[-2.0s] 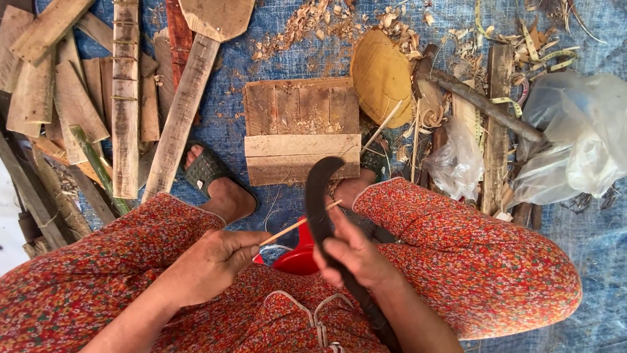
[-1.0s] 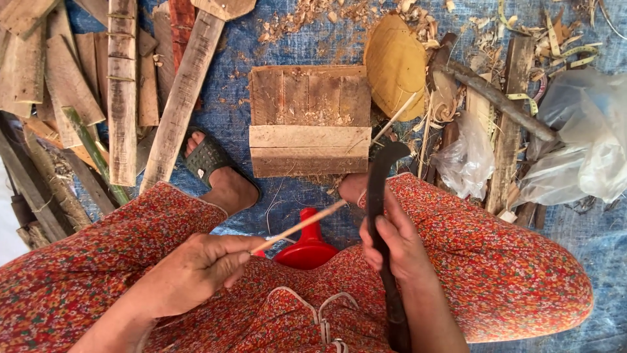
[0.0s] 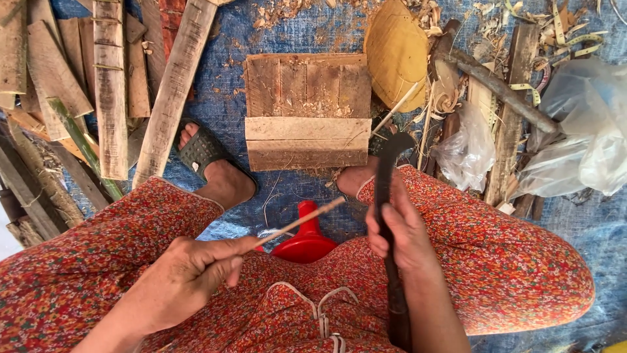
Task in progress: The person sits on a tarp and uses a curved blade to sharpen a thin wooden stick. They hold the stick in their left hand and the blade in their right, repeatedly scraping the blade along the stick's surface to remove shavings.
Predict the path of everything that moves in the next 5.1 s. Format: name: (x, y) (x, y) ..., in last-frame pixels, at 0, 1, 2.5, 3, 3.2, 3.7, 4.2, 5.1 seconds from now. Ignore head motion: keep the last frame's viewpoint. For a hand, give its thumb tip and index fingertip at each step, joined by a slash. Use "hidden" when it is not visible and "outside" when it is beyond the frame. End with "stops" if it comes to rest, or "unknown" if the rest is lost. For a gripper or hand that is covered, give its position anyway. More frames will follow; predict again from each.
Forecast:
thin wooden stick: (292, 227) (292, 235) (310, 198) (345, 198) (355, 194) (345, 189) (343, 195) (317, 204)
dark curved blade with handle: (387, 238) (387, 235) (370, 235) (378, 238) (294, 261) (293, 256) (291, 256) (409, 219)
left hand: (238, 260)/(264, 238) (244, 257)/(272, 259) (268, 197)/(275, 194) (259, 232)/(277, 221) (279, 223)/(271, 247) (261, 227)/(260, 247) (266, 227)/(267, 247) (234, 237)/(261, 235)
right hand: (373, 216)/(376, 174) (374, 214)/(372, 175) (372, 225)/(357, 190) (371, 220)/(362, 199) (303, 259)/(281, 213) (304, 253)/(290, 207) (302, 257)/(281, 209) (408, 227)/(392, 169)

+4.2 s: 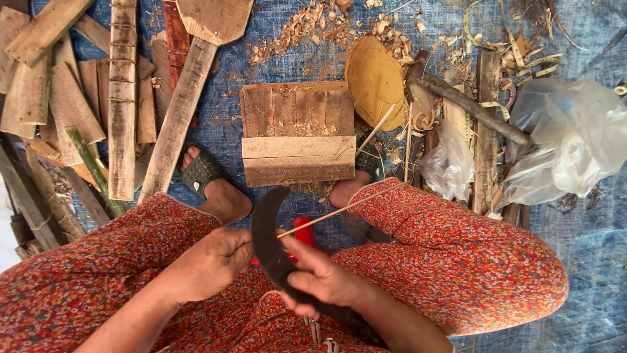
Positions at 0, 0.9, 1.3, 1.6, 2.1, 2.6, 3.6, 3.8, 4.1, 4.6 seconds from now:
thin wooden stick: (331, 215) (306, 223) (319, 221) (327, 215) (313, 220) (304, 229) (322, 225) (302, 236) (292, 216) (312, 228)
dark curved blade with handle: (284, 275) (392, 234) (354, 250) (345, 253) (378, 246) (395, 237) (318, 265) (397, 241) (403, 240) (325, 263)
left hand: (259, 248)/(261, 267) (229, 257)/(254, 255) (245, 253)/(263, 253) (256, 256)/(274, 254) (247, 257)/(266, 255) (245, 259)/(256, 273) (256, 261)/(272, 270) (223, 269)/(242, 276) (228, 250)/(250, 244) (243, 260)/(258, 246)
right hand: (294, 275)/(274, 231) (392, 241)/(374, 189) (356, 260)/(325, 209) (349, 267)/(319, 211) (380, 249)/(354, 198) (390, 243)/(366, 201) (322, 286)/(291, 234) (392, 244)/(376, 196) (406, 246)/(381, 197) (327, 272)/(311, 222)

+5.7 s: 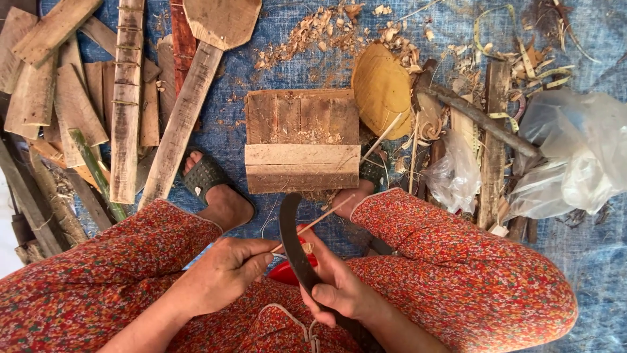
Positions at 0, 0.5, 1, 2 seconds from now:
thin wooden stick: (306, 228) (295, 239) (297, 261) (324, 236)
dark curved blade with handle: (310, 279) (386, 271) (386, 270) (295, 284)
left hand: (273, 255)/(293, 253) (257, 267)/(281, 266) (254, 285)/(271, 292) (282, 266)/(296, 269)
right hand: (310, 299)/(293, 233) (384, 262)/(360, 239) (394, 270)/(374, 216) (305, 287)/(292, 234)

